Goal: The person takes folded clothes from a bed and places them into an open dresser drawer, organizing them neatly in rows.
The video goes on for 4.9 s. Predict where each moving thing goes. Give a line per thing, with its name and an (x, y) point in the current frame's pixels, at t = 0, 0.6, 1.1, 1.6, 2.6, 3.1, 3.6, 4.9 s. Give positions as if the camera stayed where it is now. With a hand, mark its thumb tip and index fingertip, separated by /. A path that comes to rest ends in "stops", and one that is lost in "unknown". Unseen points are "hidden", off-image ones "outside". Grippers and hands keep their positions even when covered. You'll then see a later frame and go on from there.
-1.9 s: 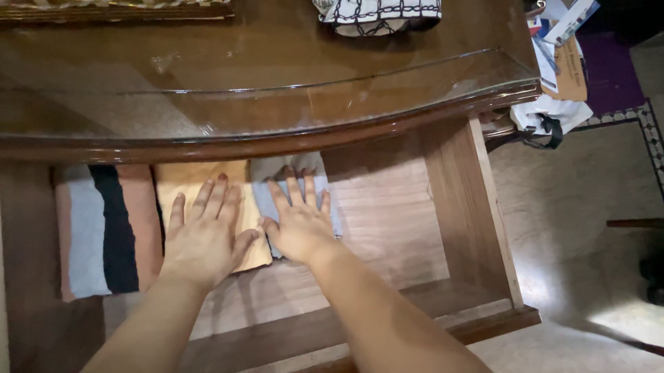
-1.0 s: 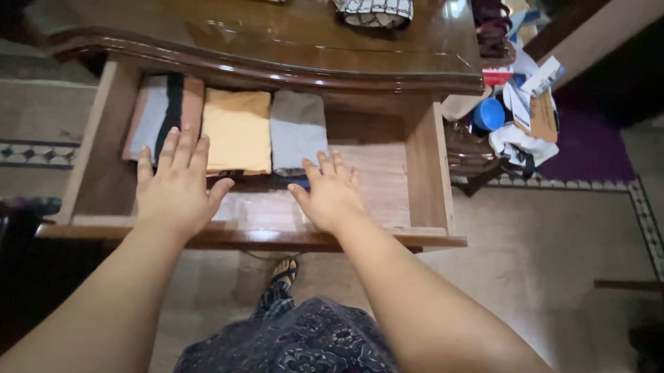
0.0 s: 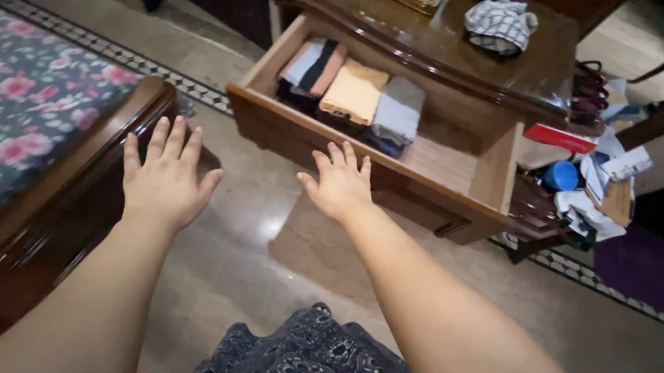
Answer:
left hand: (219, 174)/(196, 128) (48, 285)/outside outside outside outside unknown
right hand: (301, 177)/(318, 153) (180, 256)/(204, 210) outside/(37, 300) outside outside outside outside unknown

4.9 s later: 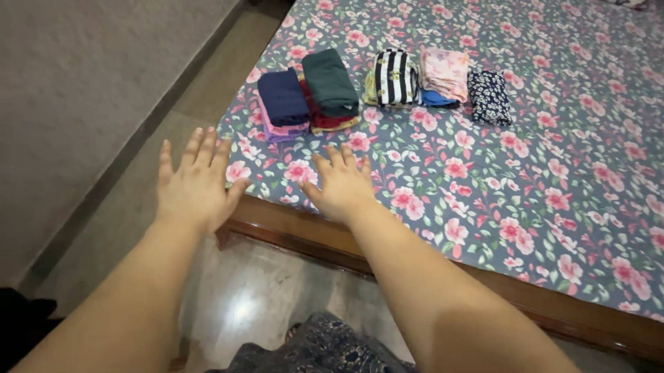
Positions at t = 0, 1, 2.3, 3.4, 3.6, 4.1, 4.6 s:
dark green folded garment: (330, 82) (330, 82) (309, 95) (308, 110) (303, 118) (329, 157) (399, 228)
left hand: (246, 180)/(224, 137) (285, 116)/(271, 83) (297, 114)/(285, 85) (276, 108)/(270, 73) (272, 112)/(269, 73) (287, 133)/(291, 93) (360, 203)/(374, 161)
right hand: (302, 185)/(317, 156) (315, 128)/(327, 113) (309, 117)/(324, 106) (309, 120)/(328, 104) (303, 128)/(323, 113) (331, 167)/(355, 154) (399, 239)/(424, 226)

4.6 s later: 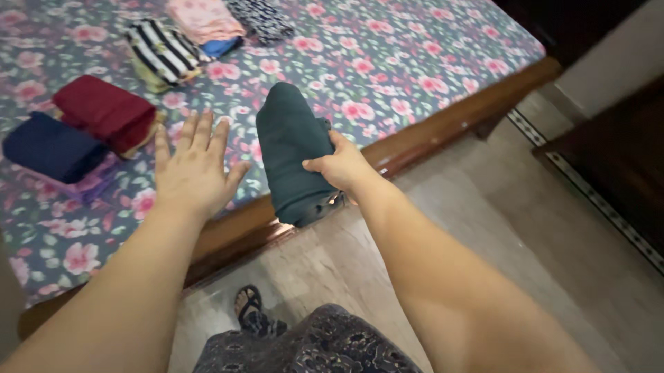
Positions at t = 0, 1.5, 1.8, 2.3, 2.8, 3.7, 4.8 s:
dark green folded garment: (296, 155) (469, 116) (485, 120) (552, 136) (620, 153) outside outside
left hand: (246, 164)/(222, 119) (428, 105)/(435, 69) (447, 109)/(455, 73) (513, 120)/(525, 87) (577, 132)/(592, 102) (660, 128)/outside outside
right hand: (304, 163)/(312, 137) (471, 126)/(481, 120) (487, 130)/(500, 124) (554, 145)/(568, 143) (621, 161)/(636, 162) outside outside

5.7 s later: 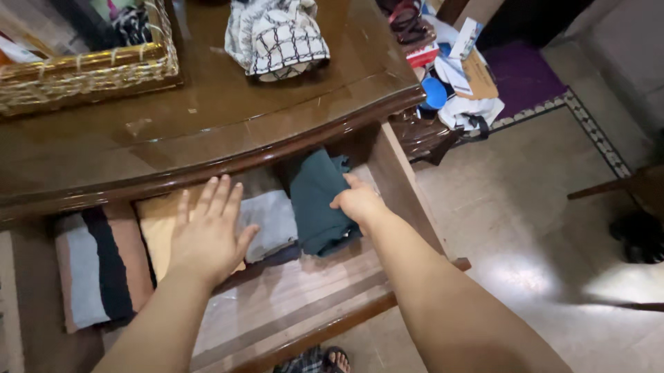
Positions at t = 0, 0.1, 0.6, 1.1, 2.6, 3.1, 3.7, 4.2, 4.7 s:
dark green folded garment: (322, 202) (324, 194) (313, 174) (304, 157) (298, 179) (298, 179) (298, 179) (298, 179) hidden
left hand: (255, 227)/(236, 185) (268, 226)/(254, 182) (290, 216)/(276, 176) (295, 204)/(274, 167) (214, 293)/(164, 262) outside/(56, 361) outside unknown
right hand: (333, 203)/(339, 174) (334, 199)/(339, 169) (334, 188)/(344, 154) (322, 197)/(316, 157) (280, 258)/(275, 217) (234, 320)/(226, 262) outside outside outside

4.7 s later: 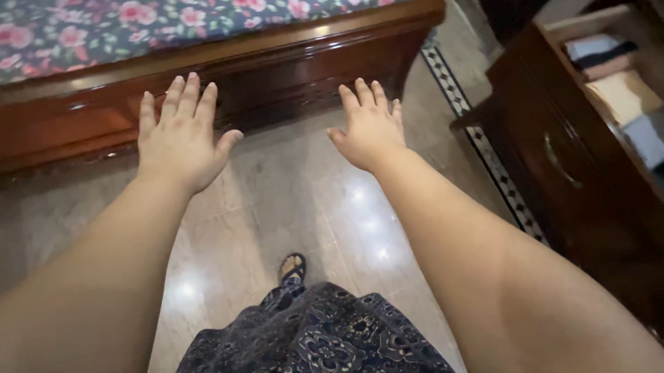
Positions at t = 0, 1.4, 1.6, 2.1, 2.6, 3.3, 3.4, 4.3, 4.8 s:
left hand: (236, 134)/(208, 84) (28, 318)/outside outside outside outside outside outside outside outside
right hand: (331, 134)/(346, 86) (162, 239)/(138, 175) (131, 238)/(98, 174) (86, 211)/(44, 152) (63, 172)/(11, 114) outside outside outside outside

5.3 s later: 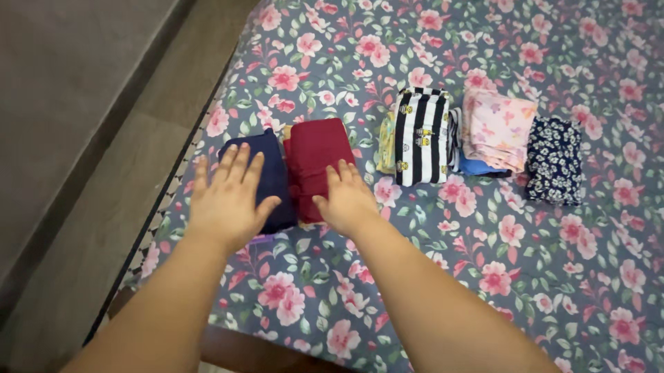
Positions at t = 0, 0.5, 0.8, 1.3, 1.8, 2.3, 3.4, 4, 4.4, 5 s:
maroon folded garment: (319, 166) (318, 176) (320, 182) (331, 180) (352, 186) (407, 265) outside outside outside outside
left hand: (276, 198)/(256, 152) (289, 184)/(277, 141) (291, 183)/(280, 139) (297, 176)/(288, 127) (321, 182)/(304, 137) (416, 271)/(409, 243) outside outside outside outside
right hand: (316, 198)/(333, 165) (315, 181)/(360, 151) (309, 181)/(334, 167) (326, 186)/(342, 165) (347, 195)/(361, 175) (408, 284)/(426, 258) outside outside outside outside

